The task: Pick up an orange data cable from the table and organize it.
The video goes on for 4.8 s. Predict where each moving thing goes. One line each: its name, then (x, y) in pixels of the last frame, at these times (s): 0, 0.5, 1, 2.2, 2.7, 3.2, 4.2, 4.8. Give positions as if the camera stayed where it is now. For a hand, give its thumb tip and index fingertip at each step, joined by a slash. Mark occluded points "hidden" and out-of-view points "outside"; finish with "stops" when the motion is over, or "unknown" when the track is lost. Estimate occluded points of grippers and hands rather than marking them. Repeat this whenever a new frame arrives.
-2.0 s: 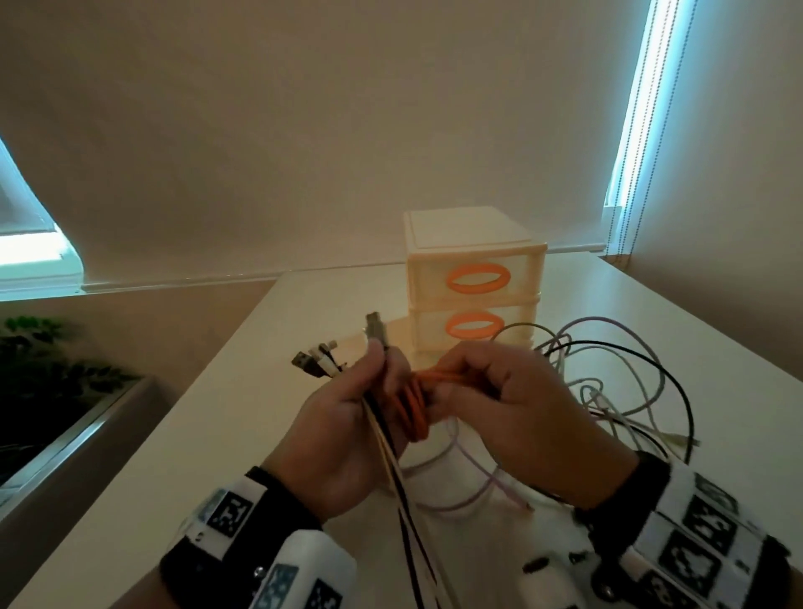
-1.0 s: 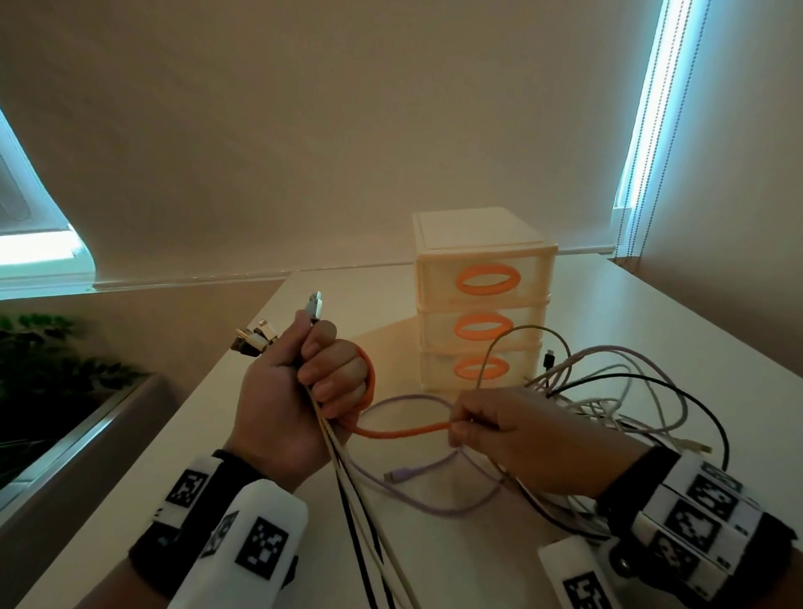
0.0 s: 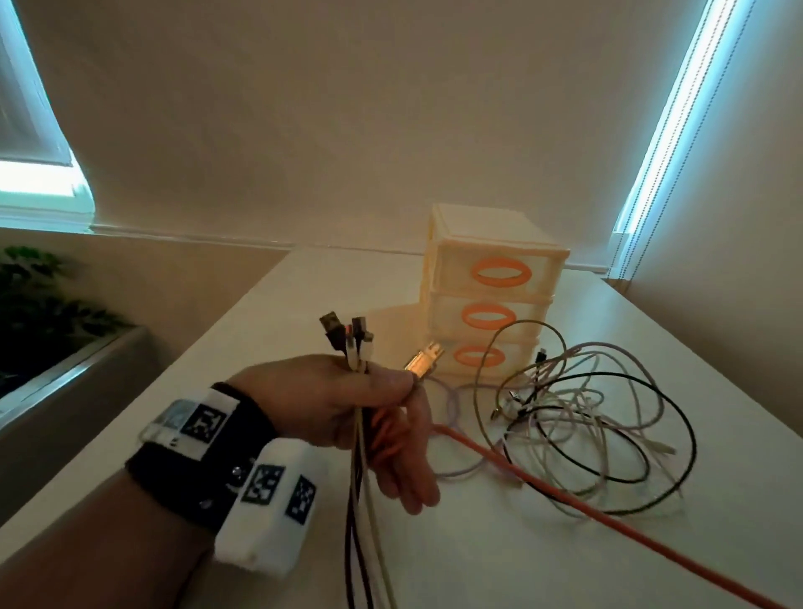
orange data cable: (393, 390) (401, 392) (451, 433) hidden hidden hidden (453, 447) (478, 517)
bundle of black and white cables: (332, 389) (326, 388) (397, 402) hidden hidden hidden (410, 419) (400, 406)

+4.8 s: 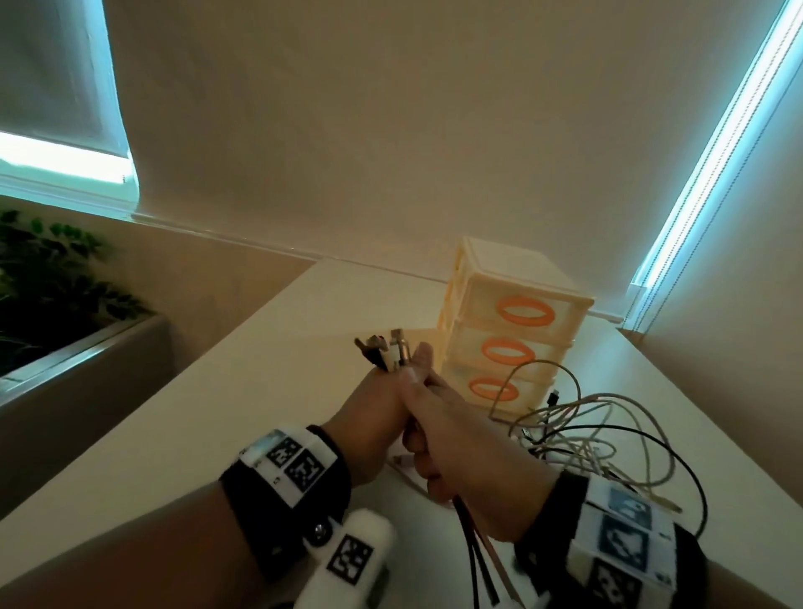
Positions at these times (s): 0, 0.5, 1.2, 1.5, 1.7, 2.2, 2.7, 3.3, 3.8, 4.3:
orange data cable: (487, 546) hidden hidden hidden hidden hidden (395, 451) (368, 458) (348, 388) hidden
bundle of black and white cables: (420, 427) hidden hidden hidden hidden hidden (366, 409) (346, 399) (347, 382) hidden

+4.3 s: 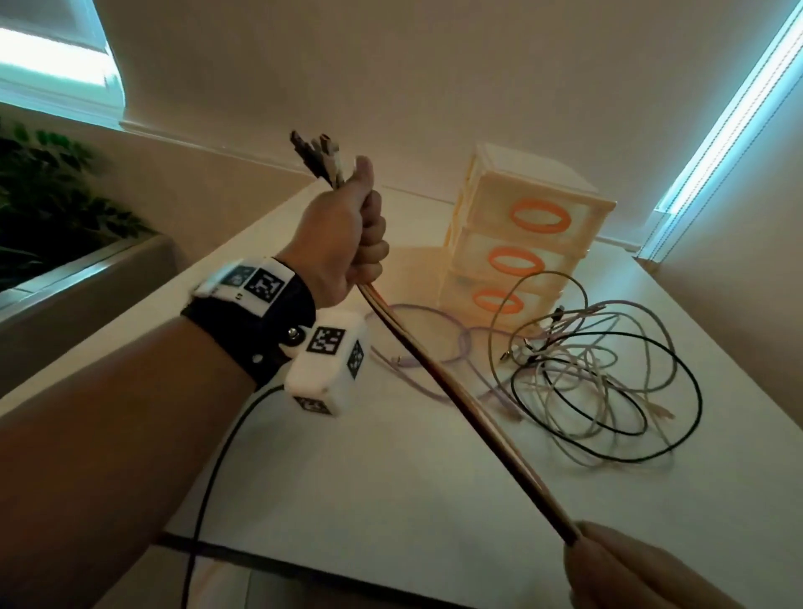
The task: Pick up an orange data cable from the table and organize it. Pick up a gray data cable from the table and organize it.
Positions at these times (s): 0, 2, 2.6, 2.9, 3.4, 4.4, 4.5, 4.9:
orange data cable: hidden hidden (386, 413) (378, 402) (366, 372) (398, 356) (394, 355) (404, 362)
gray data cable: (537, 275) hidden hidden (540, 364) (566, 318) (427, 275) (429, 272) (419, 280)
bundle of black and white cables: hidden hidden (343, 345) (341, 343) (346, 332) (373, 323) (375, 325) (374, 330)

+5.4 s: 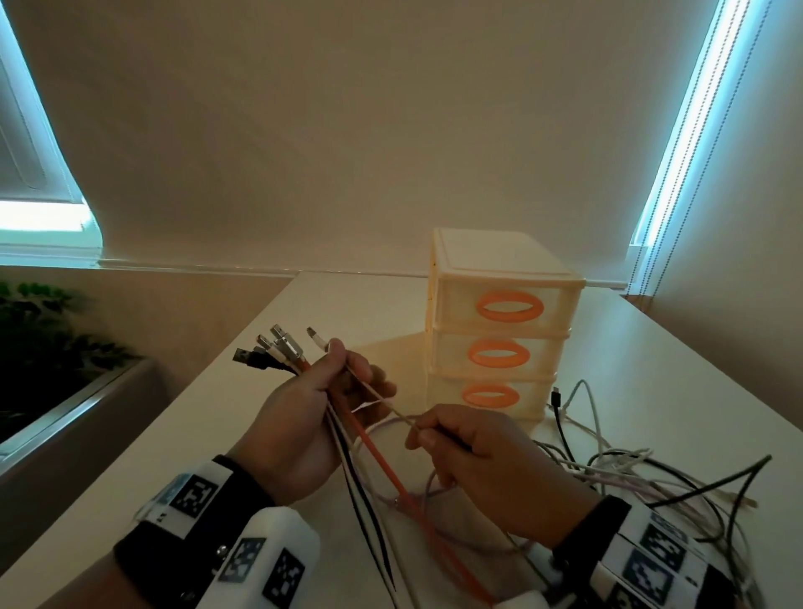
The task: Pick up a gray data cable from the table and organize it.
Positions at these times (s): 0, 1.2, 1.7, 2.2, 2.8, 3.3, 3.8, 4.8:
orange data cable: (383, 465) (381, 478) (388, 476) (364, 496) (372, 504) (361, 499) (381, 481) (320, 496)
gray data cable: (389, 406) (383, 412) (393, 438) (371, 407) (384, 402) (434, 417) (390, 411) (368, 396)
bundle of black and white cables: (339, 439) (349, 442) (355, 443) (334, 457) (344, 458) (345, 453) (355, 450) (292, 440)
left hand: (340, 338)/(366, 380) (352, 337)/(365, 382) (349, 332)/(356, 378) (324, 326)/(323, 364) (333, 325)/(335, 369) (376, 347)/(362, 398) (354, 330)/(373, 382) (252, 314)/(266, 343)
right hand: (423, 432)/(412, 449) (430, 437)/(429, 448) (415, 473)/(401, 477) (465, 462)/(426, 432) (413, 454)/(396, 416) (483, 371)/(485, 396) (410, 459)/(404, 470) (588, 397)/(566, 390)

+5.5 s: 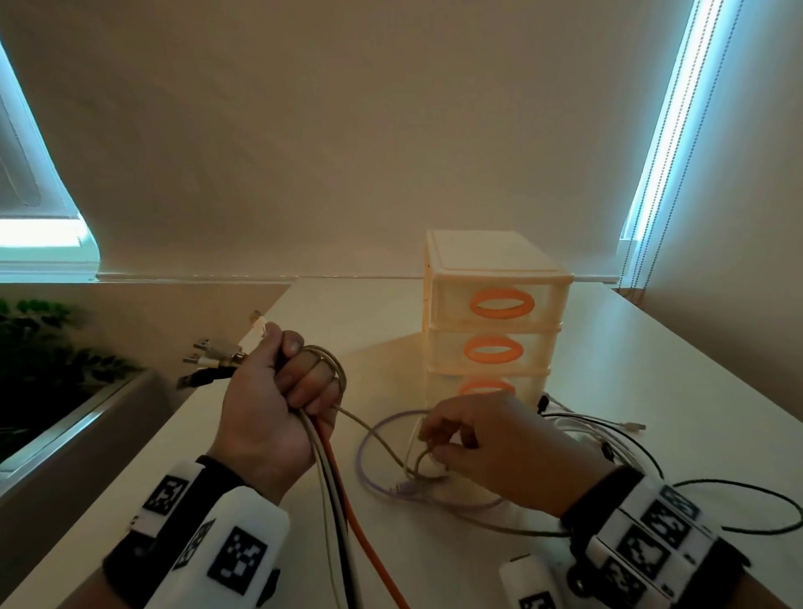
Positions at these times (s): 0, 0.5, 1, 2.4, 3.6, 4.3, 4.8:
orange data cable: (345, 505) (335, 511) (338, 520) (310, 512) (317, 522) (341, 501) (393, 500)
gray data cable: (370, 429) (375, 400) (385, 403) (395, 379) (376, 448) (352, 401) (417, 422)
bundle of black and white cables: (317, 446) (308, 449) (312, 453) (278, 447) (286, 445) (318, 451) (366, 464)
left hand: (276, 326)/(289, 353) (275, 335)/(287, 361) (284, 335)/(294, 363) (243, 333)/(253, 356) (247, 323)/(262, 351) (283, 317)/(294, 349) (396, 372)/(391, 427)
right hand: (431, 447)/(416, 437) (504, 368)/(501, 381) (510, 341)/(492, 349) (573, 377)/(571, 341) (661, 312)/(664, 299) (419, 411)/(417, 445) (427, 368)/(427, 385)

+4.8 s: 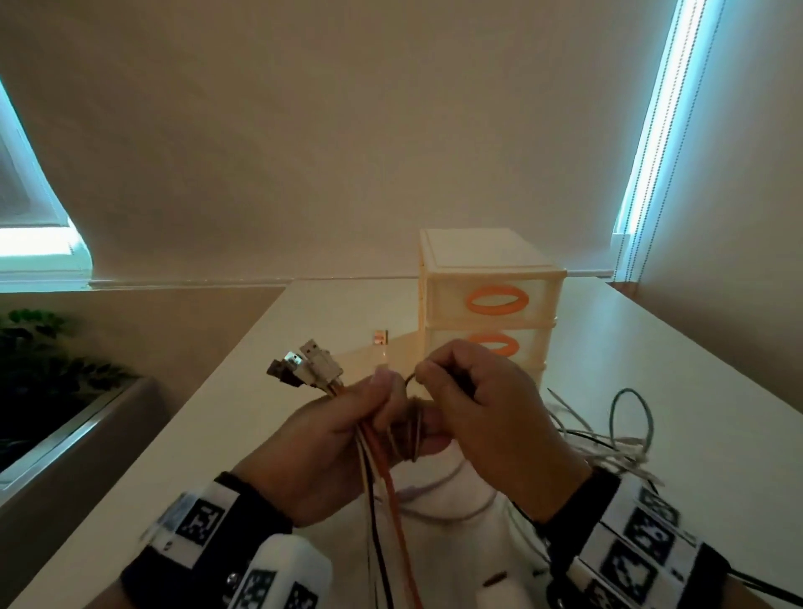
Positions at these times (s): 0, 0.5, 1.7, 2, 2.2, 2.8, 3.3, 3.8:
orange data cable: (391, 500) (373, 532) (395, 502) (379, 488) (376, 490) (384, 510) (387, 516) (356, 505)
gray data cable: (414, 421) (379, 420) (404, 407) (394, 398) (388, 401) (430, 442) (390, 411) (361, 397)
bundle of black and white cables: (364, 465) (344, 481) (367, 470) (354, 460) (349, 459) (367, 472) (352, 471) (327, 461)
left hand: (391, 371)/(388, 426) (331, 342)/(335, 383) (366, 349)/(372, 401) (341, 344)/(348, 391) (337, 342)/(342, 391) (405, 377)/(382, 428) (335, 341)/(339, 381) (301, 331)/(308, 369)
right hand: (423, 366)/(423, 384) (451, 430)/(458, 449) (417, 438)/(425, 456) (438, 423)/(440, 441) (430, 440)/(433, 457) (464, 385)/(474, 400) (437, 423)/(430, 437) (459, 440)/(465, 443)

